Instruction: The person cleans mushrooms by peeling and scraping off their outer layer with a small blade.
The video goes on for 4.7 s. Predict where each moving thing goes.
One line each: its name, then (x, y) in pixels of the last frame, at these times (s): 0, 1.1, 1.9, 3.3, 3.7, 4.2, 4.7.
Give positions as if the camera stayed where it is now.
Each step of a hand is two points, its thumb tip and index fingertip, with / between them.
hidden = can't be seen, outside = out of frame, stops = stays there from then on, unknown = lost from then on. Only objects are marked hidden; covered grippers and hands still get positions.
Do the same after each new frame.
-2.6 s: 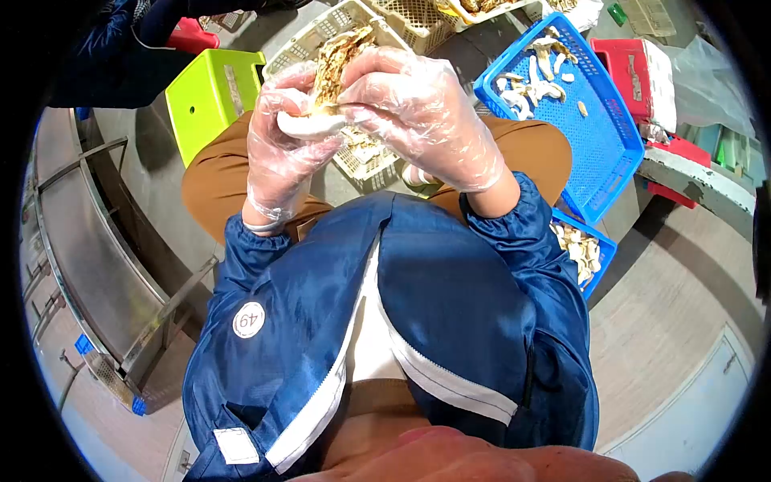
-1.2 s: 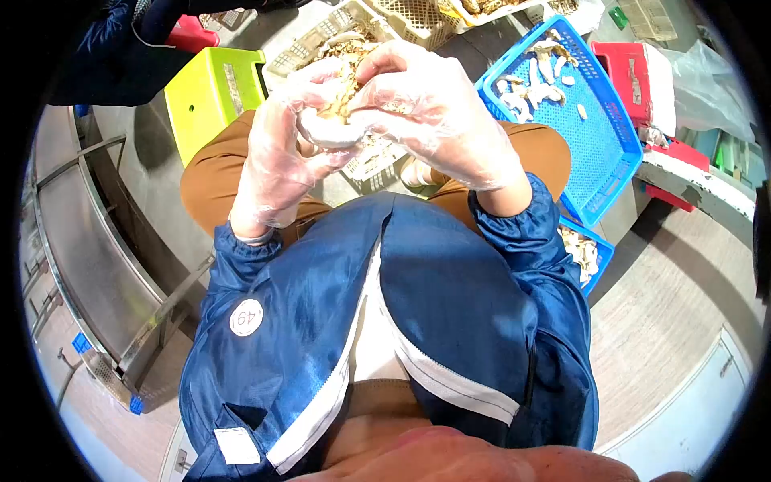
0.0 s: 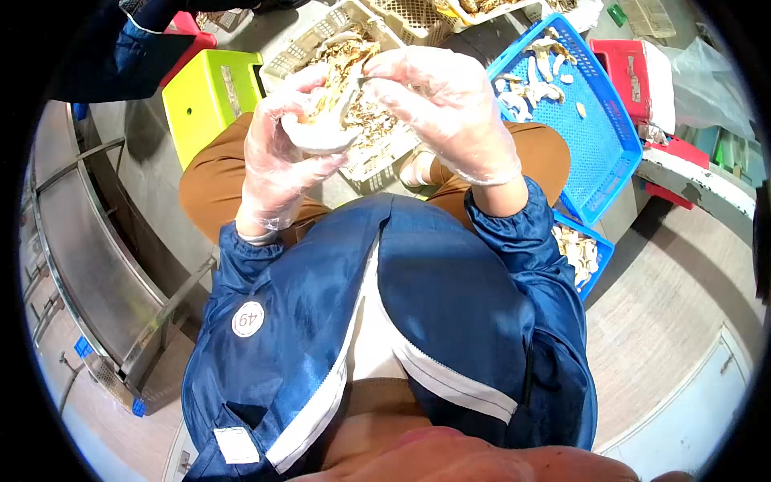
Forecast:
large mushroom with a wide white cap: (330, 108) (337, 102) (343, 120) (325, 101) (311, 108) (326, 116) (312, 107)
small metal blade: (360, 80) (417, 37) (386, 67) (343, 80) (386, 58) (348, 85) (393, 49)
left hand: (348, 165)/(308, 108) (351, 156)/(320, 94) (349, 166)/(319, 102) (310, 118)/(304, 89) (265, 111)/(297, 95) (287, 120)/(315, 93) (269, 111)/(307, 97)
right hand: (377, 93)/(374, 82) (420, 47)/(422, 43) (394, 69)/(395, 65) (360, 90)/(358, 80) (394, 70)/(393, 62) (364, 94)/(362, 84) (405, 56)/(404, 49)

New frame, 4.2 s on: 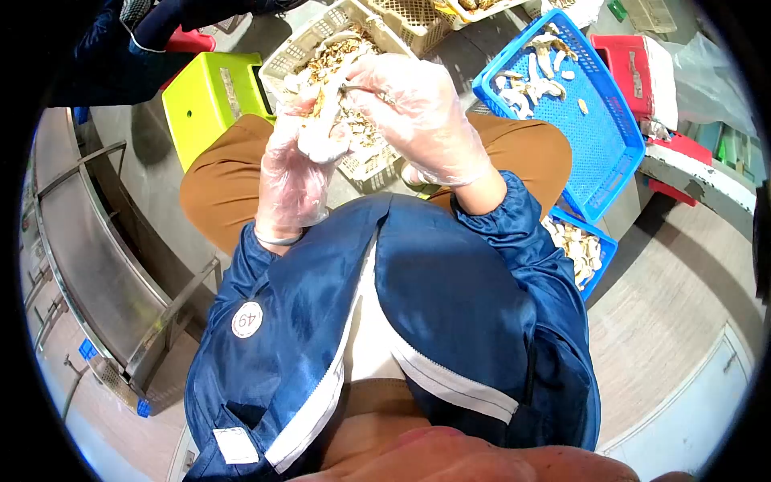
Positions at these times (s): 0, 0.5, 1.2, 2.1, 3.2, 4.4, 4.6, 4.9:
large mushroom with a wide white cap: (323, 118) (309, 109) (312, 108) (322, 115) (312, 99) (312, 100) (312, 99) (318, 98)
small metal blade: (343, 87) (389, 49) (382, 45) (373, 54) (335, 95) (317, 121) (322, 108) (350, 72)
left hand: (283, 124)/(312, 95) (266, 114)/(303, 99) (270, 117)/(310, 96) (284, 114)/(338, 96) (345, 136)/(286, 77) (340, 135)/(300, 77) (341, 130)/(306, 76) (344, 136)/(306, 91)
right hand: (360, 96)/(357, 85) (401, 56)/(400, 48) (379, 59)/(376, 59) (379, 64)/(380, 57) (347, 108)/(345, 94) (333, 131)/(333, 118) (336, 117)/(334, 104) (364, 79)/(362, 68)

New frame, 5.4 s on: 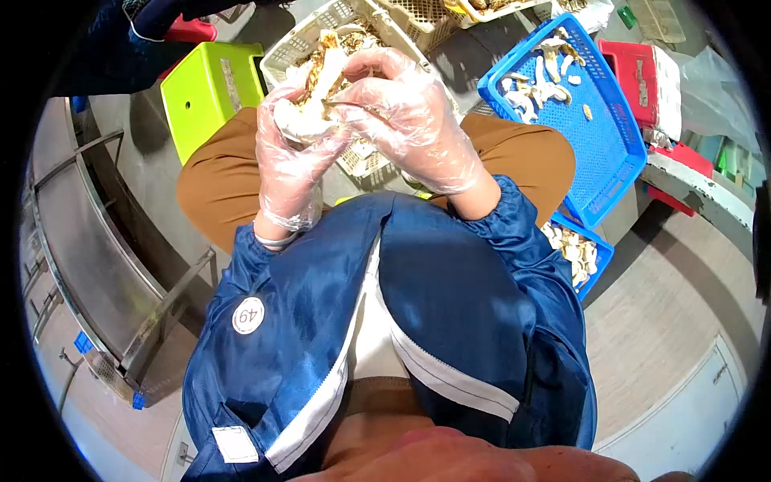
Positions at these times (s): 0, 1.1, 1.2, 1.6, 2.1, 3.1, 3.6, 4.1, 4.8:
large mushroom with a wide white cap: (317, 92) (324, 96) (322, 95) (320, 111) (314, 100) (336, 105) (333, 109) (341, 105) (326, 107)
small metal blade: (333, 102) (326, 125) (325, 121) (350, 92) (379, 62) (344, 113) (436, 33) (349, 100) (366, 74)
left hand: (350, 132)/(302, 85) (349, 148)/(298, 79) (346, 144)/(309, 81) (343, 139)/(322, 89) (344, 144)/(303, 88) (310, 116)/(319, 83) (301, 112)/(316, 87) (325, 122)/(321, 86) (280, 110)/(319, 94)
right hand: (350, 114)/(344, 101) (342, 134)/(340, 124) (341, 130)/(339, 120) (353, 112)/(350, 97) (391, 72)/(386, 67) (364, 122)/(363, 112) (431, 48)/(431, 39) (367, 106)/(363, 95) (378, 86)/(377, 75)

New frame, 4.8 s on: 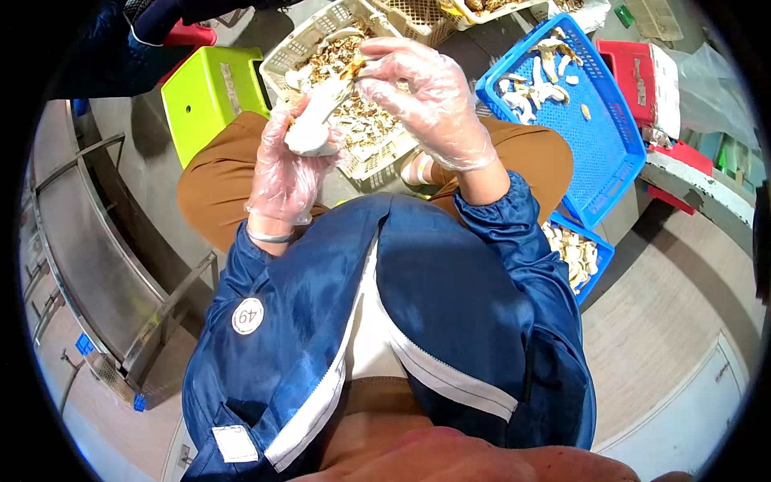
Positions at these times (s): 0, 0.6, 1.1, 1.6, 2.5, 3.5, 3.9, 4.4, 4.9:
large mushroom with a wide white cap: (320, 111) (313, 117) (313, 129) (303, 134) (317, 131) (329, 127) (423, 63) (520, 85) (520, 80)
small metal blade: (358, 77) (392, 50) (352, 99) (389, 65) (363, 87) (382, 100) hidden hidden hidden
left hand: (274, 115)/(314, 98) (271, 114)/(313, 99) (267, 123)/(307, 108) (261, 119)/(309, 111) (304, 162)/(302, 132) (332, 165)/(337, 142) (455, 48)/(458, 46) (537, 85)/(535, 64) outside
right hand: (369, 89)/(369, 78) (396, 63)/(395, 59) (363, 111)/(363, 102) (390, 65)/(385, 56) (378, 93)/(378, 81) (390, 93)/(387, 95) (386, 111)/(382, 113) (385, 108)/(381, 99) (433, 56)/(431, 66)

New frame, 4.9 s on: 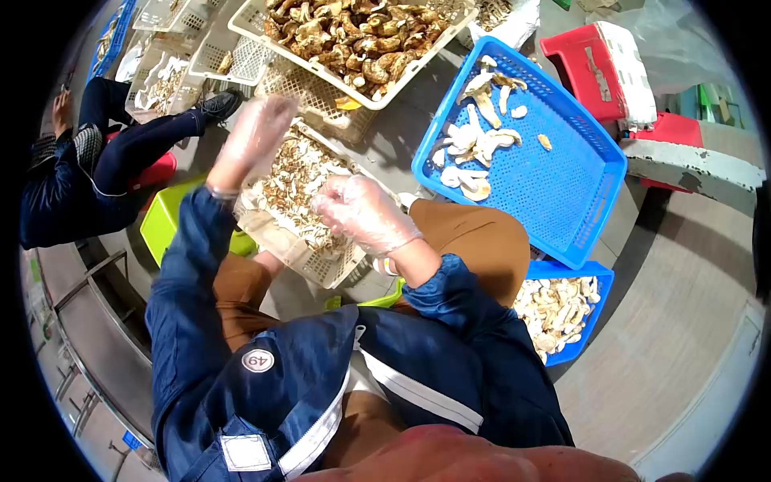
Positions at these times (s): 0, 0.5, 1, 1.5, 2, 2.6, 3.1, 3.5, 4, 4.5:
mushroom with a small brown cap: (335, 58) (343, 56) (282, 81) (237, 345) (244, 378) (239, 383) (245, 340) (255, 344) (253, 346) (242, 347)
small metal blade: hidden hidden hidden (248, 332) (242, 351) (261, 329) (244, 353) (245, 344) (254, 334) (250, 326)
left hand: (300, 117)/(300, 106) (338, 62)/(351, 38) (283, 68)/(291, 61) (227, 323)/(219, 287) (243, 355)/(225, 324) (234, 357)/(239, 321) (231, 314)/(236, 287) (242, 322)/(237, 293) (241, 321)/(241, 295) (230, 316)/(236, 298)
right hand: (319, 206)/(323, 213) (311, 212)/(317, 210) (328, 176)/(330, 173) (258, 339)/(260, 327) (252, 356)/(247, 347) (263, 331)/(264, 323) (253, 358)/(254, 350) (254, 348)/(252, 342) (260, 339)/(260, 330) (258, 334)/(257, 318)

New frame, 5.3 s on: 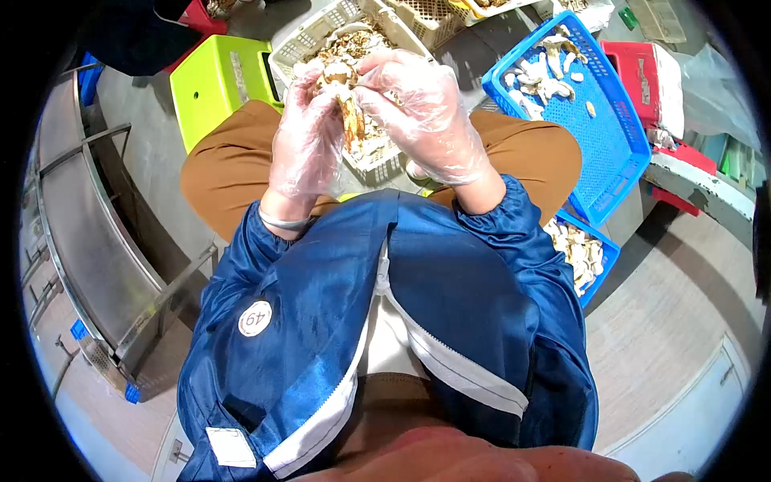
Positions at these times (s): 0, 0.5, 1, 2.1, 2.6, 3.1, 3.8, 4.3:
mushroom with a small brown cap: (348, 106) (327, 116) (322, 110) (331, 119) (341, 106) (345, 102) (338, 96) (337, 98)
small metal blade: (354, 84) (365, 84) (369, 78) (395, 53) (367, 85) (364, 87) (362, 101) (386, 61)
left hand: (327, 94)/(324, 70) (319, 94)/(336, 73) (314, 103)/(344, 84) (318, 95)/(338, 72) (346, 104)/(362, 66) (349, 113)/(362, 68) (346, 118)/(350, 52) (344, 119)/(350, 61)
right hand: (365, 94)/(365, 84) (376, 90)/(370, 86) (379, 77)/(375, 75) (396, 62)/(391, 58) (382, 95)/(367, 74) (372, 90)/(370, 83) (375, 114)/(376, 95) (392, 73)/(391, 70)

